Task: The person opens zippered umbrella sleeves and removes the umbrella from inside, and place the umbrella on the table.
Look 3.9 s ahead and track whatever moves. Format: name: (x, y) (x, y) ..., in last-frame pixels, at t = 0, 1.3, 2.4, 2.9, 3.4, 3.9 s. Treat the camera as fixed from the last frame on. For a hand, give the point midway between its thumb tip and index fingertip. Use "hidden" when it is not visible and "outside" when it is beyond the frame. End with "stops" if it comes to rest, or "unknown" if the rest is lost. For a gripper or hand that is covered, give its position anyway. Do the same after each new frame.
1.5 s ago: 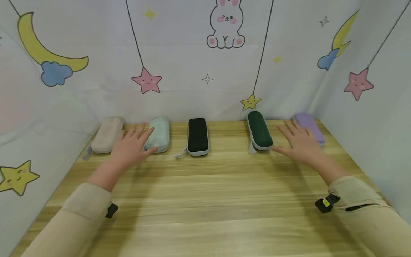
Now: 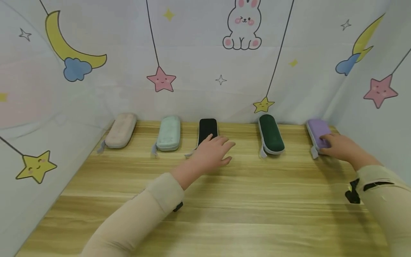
purple zippered umbrella case: (320, 135) (312, 153) (291, 176) (277, 181) (267, 184) (265, 186)
left hand: (229, 151) (243, 168) (252, 182) (244, 178) (240, 177) (234, 176)
right hand: (315, 143) (306, 156) (285, 178) (272, 182) (262, 186) (254, 183)

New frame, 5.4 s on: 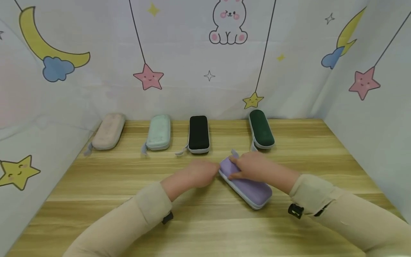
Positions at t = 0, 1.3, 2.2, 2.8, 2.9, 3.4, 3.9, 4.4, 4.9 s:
purple zippered umbrella case: (245, 183) (227, 177) stops
left hand: (211, 173) (205, 193) (213, 182) (220, 155) (222, 156) (223, 159) unknown
right hand: (226, 168) (223, 166) (226, 172) (218, 205) (220, 205) (223, 206) (226, 208) (241, 202) (244, 188)

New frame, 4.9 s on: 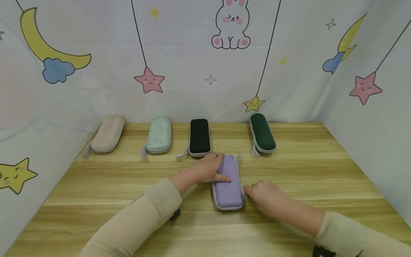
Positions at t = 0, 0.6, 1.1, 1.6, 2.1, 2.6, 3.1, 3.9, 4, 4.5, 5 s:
purple zippered umbrella case: (227, 182) (227, 182) (228, 185) (228, 185) (228, 184) (228, 183) (230, 182) (236, 182) stops
right hand: (246, 193) (243, 180) (241, 172) (238, 177) (217, 210) (215, 206) (223, 208) (229, 187) (227, 187) (218, 184) (218, 187)

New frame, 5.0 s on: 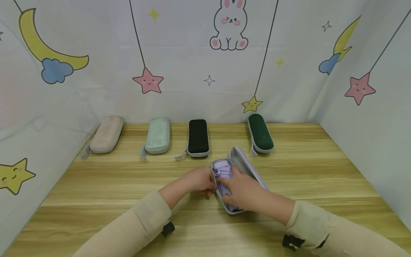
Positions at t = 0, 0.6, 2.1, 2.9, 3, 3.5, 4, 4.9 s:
purple zippered umbrella case: (236, 181) (237, 181) (235, 182) (246, 184) (248, 184) (254, 186) (271, 188) (306, 167)
folded purple umbrella: (227, 185) (227, 184) (271, 180) (272, 182) (274, 181) (277, 179) (295, 179) hidden
left hand: (209, 189) (209, 188) (210, 178) (220, 182) (223, 184) (230, 188) (230, 187) (235, 175)
right hand: (216, 186) (216, 186) (259, 177) (261, 180) (262, 187) (271, 195) (291, 197) (325, 175)

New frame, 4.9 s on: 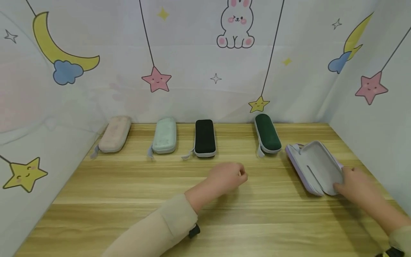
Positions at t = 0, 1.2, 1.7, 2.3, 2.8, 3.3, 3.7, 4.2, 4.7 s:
purple zippered umbrella case: (315, 168) hidden (319, 134) stops
dark green zippered umbrella case: (268, 133) (268, 133) (268, 133) (268, 133) (267, 133) (266, 137) (260, 145) (252, 152) (248, 160)
left hand: (241, 175) (247, 165) (243, 164) (241, 160) (234, 156) (228, 153) (231, 157) (231, 169) (223, 172)

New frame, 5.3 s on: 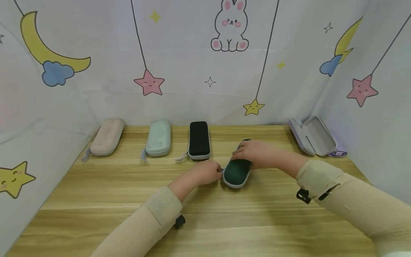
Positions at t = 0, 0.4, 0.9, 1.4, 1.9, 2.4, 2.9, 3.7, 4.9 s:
dark green zippered umbrella case: (239, 164) (240, 162) (246, 162) (250, 165) (244, 164) (238, 163) (235, 164) stops
left hand: (217, 176) (210, 172) (211, 173) (215, 170) (232, 179) (227, 187) (229, 196) (227, 162) (234, 150)
right hand: (237, 164) (238, 157) (235, 161) (233, 159) (229, 150) (226, 146) (225, 146) (243, 183) (246, 193)

